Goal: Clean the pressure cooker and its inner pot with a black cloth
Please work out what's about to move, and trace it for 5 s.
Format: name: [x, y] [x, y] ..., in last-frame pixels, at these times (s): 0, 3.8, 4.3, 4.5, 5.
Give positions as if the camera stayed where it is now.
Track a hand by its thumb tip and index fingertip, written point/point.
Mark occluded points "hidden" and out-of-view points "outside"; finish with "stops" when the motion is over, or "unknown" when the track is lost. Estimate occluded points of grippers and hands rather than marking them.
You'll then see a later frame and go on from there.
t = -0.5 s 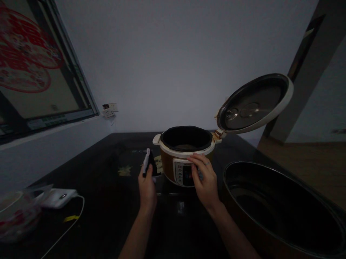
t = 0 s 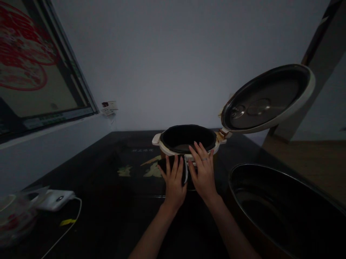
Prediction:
black cloth with white trim: [172, 167] [156, 155] [153, 143] [158, 155] [159, 152]
left hand: [184, 175]/[181, 158] [156, 157]/[159, 155] [154, 142]/[157, 141] [159, 150]/[161, 151] [160, 145]/[162, 145]

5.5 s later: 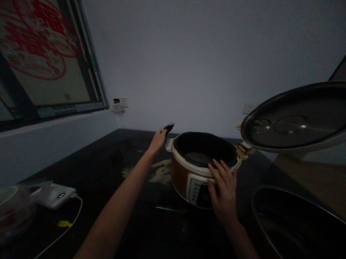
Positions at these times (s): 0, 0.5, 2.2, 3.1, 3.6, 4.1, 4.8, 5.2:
black cloth with white trim: [168, 129] [175, 133] [174, 134] [169, 157] [178, 128] [168, 158] [172, 171] [199, 233]
left hand: [166, 129]/[167, 129] [175, 133]/[179, 132] [173, 133]/[176, 135] [174, 145]/[177, 146] [175, 125]/[180, 127] [173, 148]/[176, 149] [168, 169]/[177, 160] [187, 221]/[188, 210]

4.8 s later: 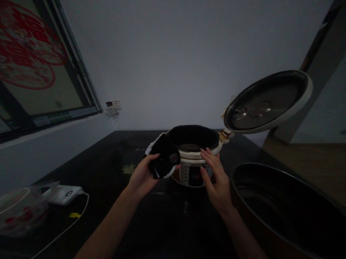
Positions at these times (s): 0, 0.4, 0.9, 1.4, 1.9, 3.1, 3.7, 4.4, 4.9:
black cloth with white trim: [164, 156] [189, 200] [200, 205] [201, 203] [216, 182] [205, 171] [191, 175] [198, 172] [198, 168]
left hand: [160, 154]/[167, 148] [178, 192]/[181, 187] [191, 199]/[179, 186] [185, 195]/[178, 185] [171, 171]/[169, 165] [168, 162]/[170, 157] stops
right hand: [202, 169]/[199, 153] [205, 213]/[201, 203] [213, 202]/[209, 198] unknown

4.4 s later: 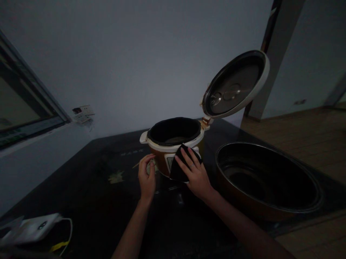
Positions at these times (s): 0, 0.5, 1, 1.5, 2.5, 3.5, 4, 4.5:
black cloth with white trim: [184, 163] [184, 160] [188, 162] [174, 192] [182, 187] [200, 171] [201, 184] [208, 147]
left hand: [152, 161]/[154, 157] [152, 161]/[155, 157] [153, 162]/[155, 157] [153, 162]/[156, 158] [153, 162]/[157, 159] [166, 141]/[170, 136] [167, 145]/[171, 141] [167, 145]/[171, 141]
right hand: [187, 171]/[175, 156] [185, 166]/[175, 154] [193, 164]/[180, 153] [173, 191]/[168, 190] [185, 182]/[174, 175] [199, 177]/[197, 166] [204, 180]/[198, 174] [205, 148]/[206, 138]

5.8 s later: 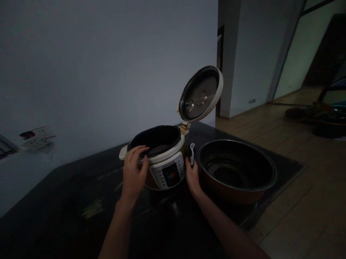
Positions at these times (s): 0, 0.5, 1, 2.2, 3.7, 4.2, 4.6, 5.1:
black cloth with white trim: [190, 155] [188, 143] [190, 147] [188, 146] [188, 142] [190, 158] [188, 173] [184, 209]
left hand: [146, 156]/[149, 149] [148, 155]/[150, 148] [153, 157]/[154, 149] [153, 157]/[153, 150] [152, 156]/[152, 148] [152, 156]/[152, 148] [158, 161]/[160, 150] [163, 177]/[170, 165]
right hand: [186, 158]/[189, 151] [184, 149]/[189, 140] [189, 149]/[190, 145] [188, 148]/[188, 145] [187, 138]/[185, 140] [189, 159]/[189, 154] unknown

